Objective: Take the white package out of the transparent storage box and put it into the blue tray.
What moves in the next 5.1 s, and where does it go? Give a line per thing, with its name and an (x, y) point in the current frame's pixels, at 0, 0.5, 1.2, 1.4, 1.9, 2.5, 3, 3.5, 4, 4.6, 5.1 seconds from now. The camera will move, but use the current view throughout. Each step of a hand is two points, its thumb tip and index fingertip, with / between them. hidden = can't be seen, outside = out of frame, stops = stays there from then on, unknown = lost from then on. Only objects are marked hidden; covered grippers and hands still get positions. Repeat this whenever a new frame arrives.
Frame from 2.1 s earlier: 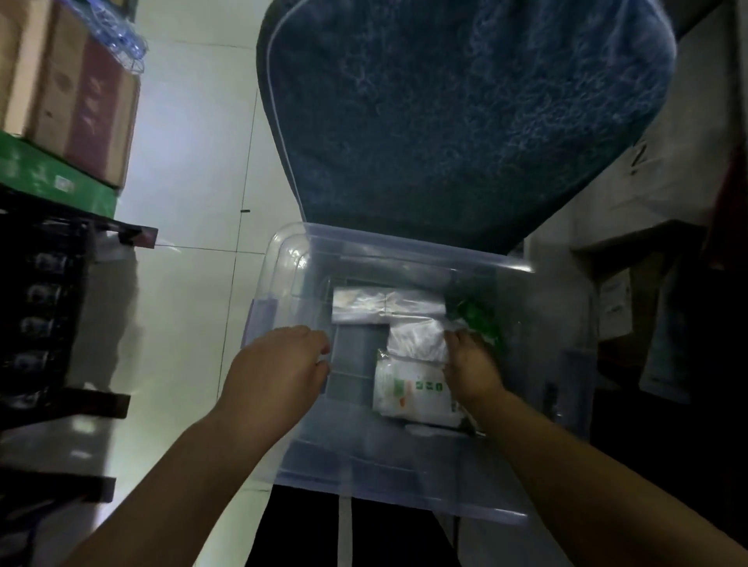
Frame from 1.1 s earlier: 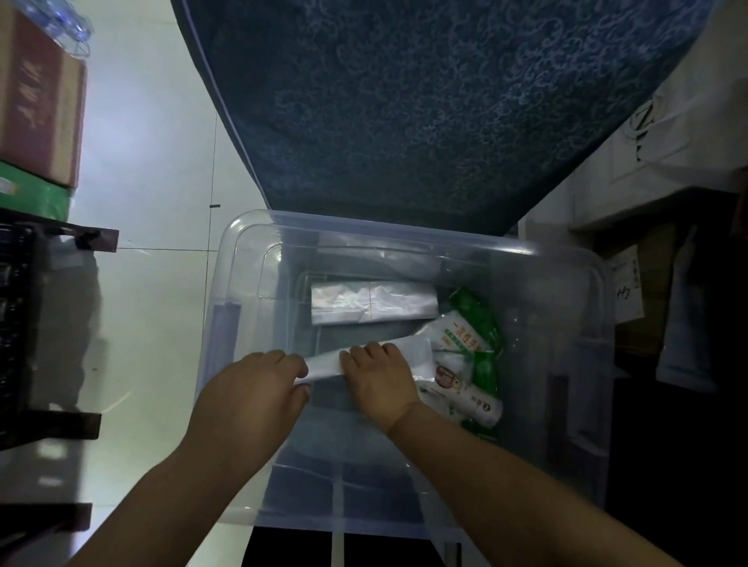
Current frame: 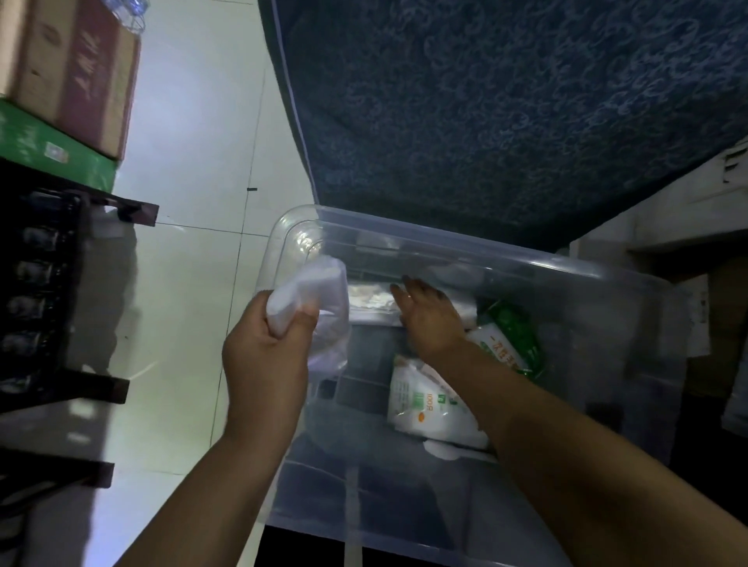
white package of plastic bags: (319, 313) (298, 315) outside hidden hidden hidden hidden hidden hidden hidden hidden
white package of plastic bags: (397, 305) (382, 321) hidden hidden hidden hidden hidden hidden hidden hidden hidden
left hand: (310, 299)/(306, 304) (294, 305)/(287, 305) unknown
right hand: (409, 317)/(396, 279) (404, 336)/(404, 308) unknown

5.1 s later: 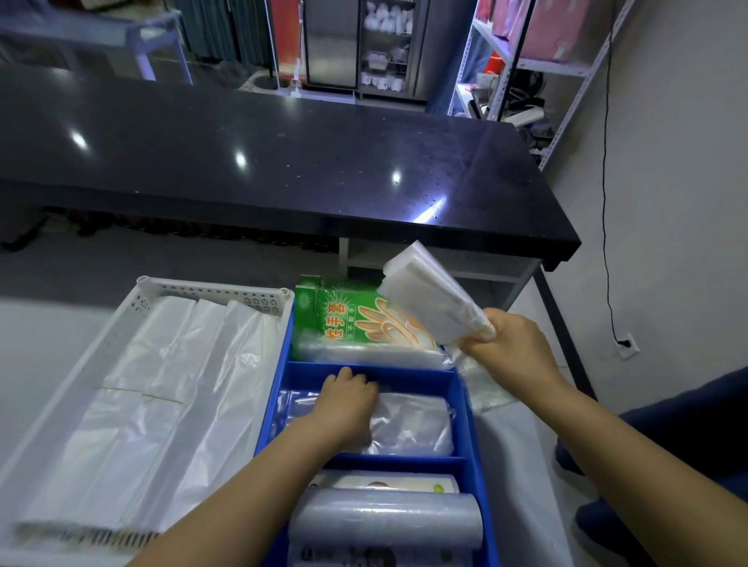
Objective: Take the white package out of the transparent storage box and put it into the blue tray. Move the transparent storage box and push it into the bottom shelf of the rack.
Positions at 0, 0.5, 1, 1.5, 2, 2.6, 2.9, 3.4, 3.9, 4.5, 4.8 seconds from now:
white package of plastic bags: (383, 423) (386, 431) (382, 443) (383, 438) hidden hidden hidden hidden hidden hidden hidden
white package of plastic bags: (450, 316) (403, 319) (358, 402) (375, 392) (376, 408) (369, 406) (356, 404) (374, 369) stops
left hand: (366, 429)/(372, 390) (376, 416)/(380, 405) (363, 435)/(374, 423) (355, 406)/(358, 379) (296, 435)/(330, 389) (303, 419)/(341, 384) (293, 403)/(310, 373) outside/(100, 535) outside outside outside
right hand: (458, 336)/(465, 339) (415, 330)/(421, 325) (381, 407)/(380, 402) (392, 376)/(379, 368) (409, 425)/(404, 397) (415, 437)/(400, 403) (390, 405)/(384, 388) (207, 491)/(206, 471) outside outside outside

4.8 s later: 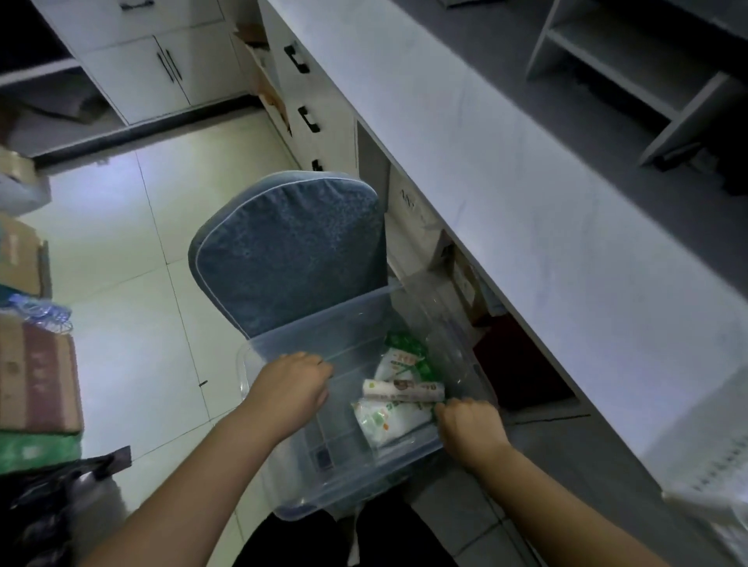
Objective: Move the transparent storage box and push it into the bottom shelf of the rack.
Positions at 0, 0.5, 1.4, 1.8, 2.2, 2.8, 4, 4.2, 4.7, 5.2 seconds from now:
transparent storage box: (365, 392) (360, 409) (349, 431) outside outside outside outside outside outside outside
left hand: (323, 379)/(326, 373) (316, 324)/(325, 324) (323, 333)/(328, 331) (331, 483)/(341, 474) outside outside unknown
right hand: (465, 481)/(460, 448) (408, 464)/(416, 441) (382, 505)/(426, 492) outside outside unknown

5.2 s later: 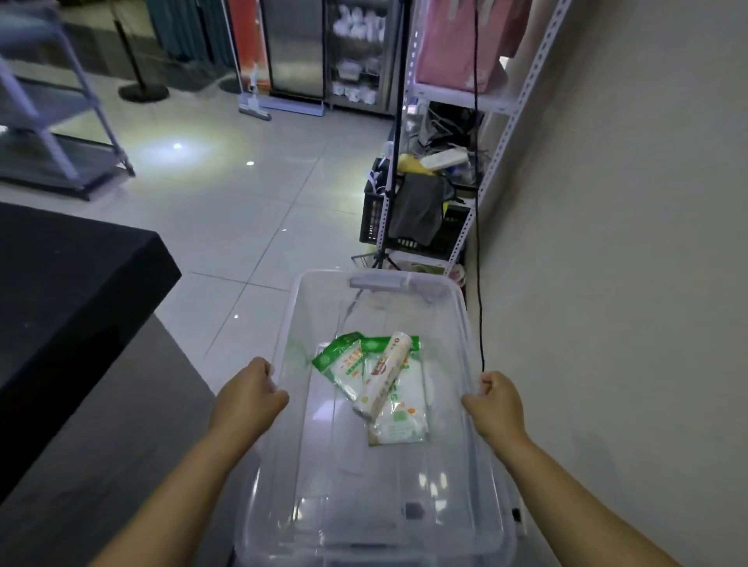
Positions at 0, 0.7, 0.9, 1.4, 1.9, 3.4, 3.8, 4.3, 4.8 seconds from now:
transparent storage box: (378, 419) (349, 276) (345, 246) (297, 201) (248, 162) (316, 103) (325, 125) (339, 175) (344, 185)
left hand: (276, 395)/(271, 383) (272, 251)/(266, 244) (269, 217)/(266, 211) (237, 176)/(232, 170) (193, 140)/(187, 136) (297, 76)/(298, 76) (315, 100)/(316, 102) (328, 154)/(328, 154) (330, 165)/(331, 166)
right hand: (466, 401)/(475, 394) (405, 244)/(408, 237) (397, 219)/(398, 213) (342, 177)/(343, 174) (284, 135)/(287, 133) (338, 96)/(339, 96) (339, 124)/(342, 121) (355, 174)/(359, 175) (359, 184)/(364, 186)

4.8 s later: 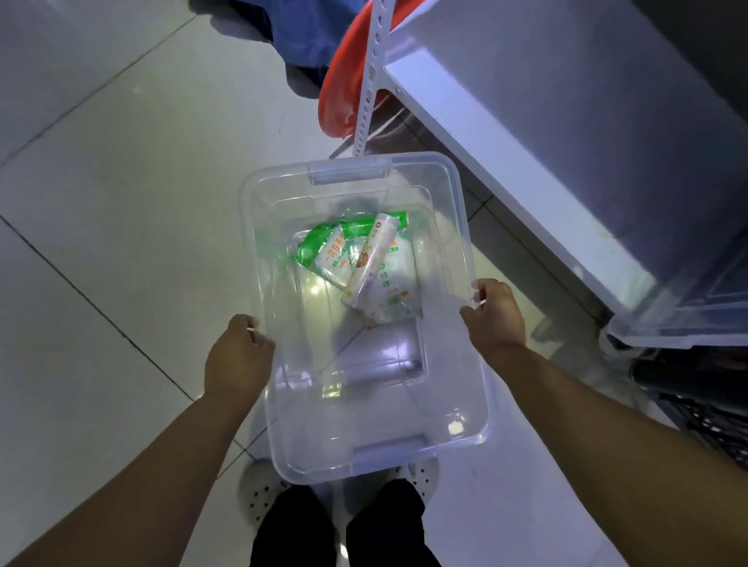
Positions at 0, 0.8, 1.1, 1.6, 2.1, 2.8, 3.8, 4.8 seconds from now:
transparent storage box: (366, 316) (363, 309) (363, 309) (363, 309) (363, 309) (359, 312) (391, 286) (414, 301)
transparent box lid: (684, 316) outside (737, 256) (500, 270) (378, 302) (366, 296) (381, 266) (398, 302)
left hand: (263, 340)/(254, 324) (493, 344)/(508, 315) (592, 314)/(617, 301) (465, 314)/(415, 242) (253, 366)/(246, 320) (265, 400)/(260, 368) (363, 414)/(325, 370) (356, 261)/(356, 207)
right hand: (464, 306)/(473, 286) outside outside (429, 487)/(455, 427) (505, 398)/(528, 389) (483, 382)/(502, 372) (479, 402)/(512, 412) (423, 346)/(441, 308)

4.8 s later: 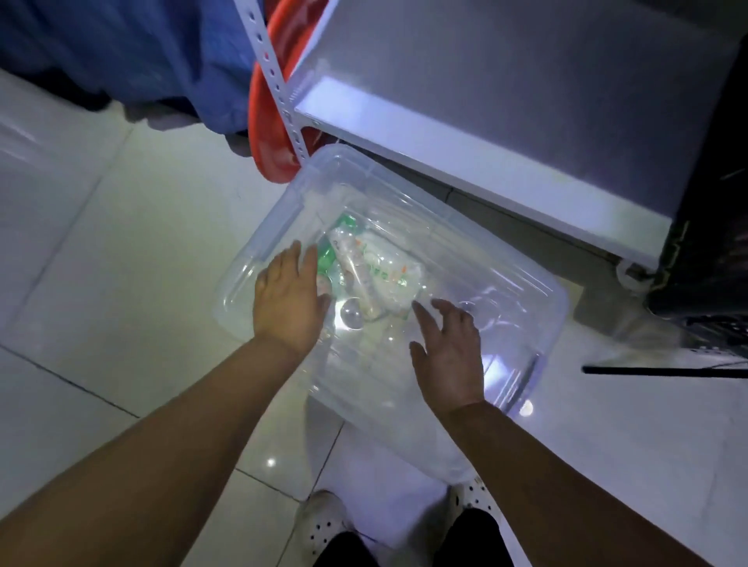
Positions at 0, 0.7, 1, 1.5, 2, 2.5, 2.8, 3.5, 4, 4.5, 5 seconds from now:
transparent storage box: (388, 316) (388, 316) (388, 316) (385, 316) (356, 359) (513, 318) (570, 178) (642, 76) outside outside outside
transparent box lid: (392, 312) (404, 312) (394, 307) (386, 315) (353, 348) (482, 302) (533, 177) (593, 83) outside outside outside
left hand: (326, 293)/(307, 243) (289, 232)/(259, 213) (279, 234)/(255, 209) (326, 383)/(307, 392) (216, 407)/(182, 411) (191, 226)/(121, 182) (257, 135)/(220, 91) (295, 254)/(265, 232) (316, 140)/(308, 149) outside outside
right hand: (418, 350)/(422, 308) (389, 334)/(380, 301) (403, 321)/(385, 297) (494, 266)/(508, 256) (579, 310)/(591, 315) outside outside outside (710, 68)/(694, 85) (609, 23)/(589, 44) (587, 86)/(572, 82)

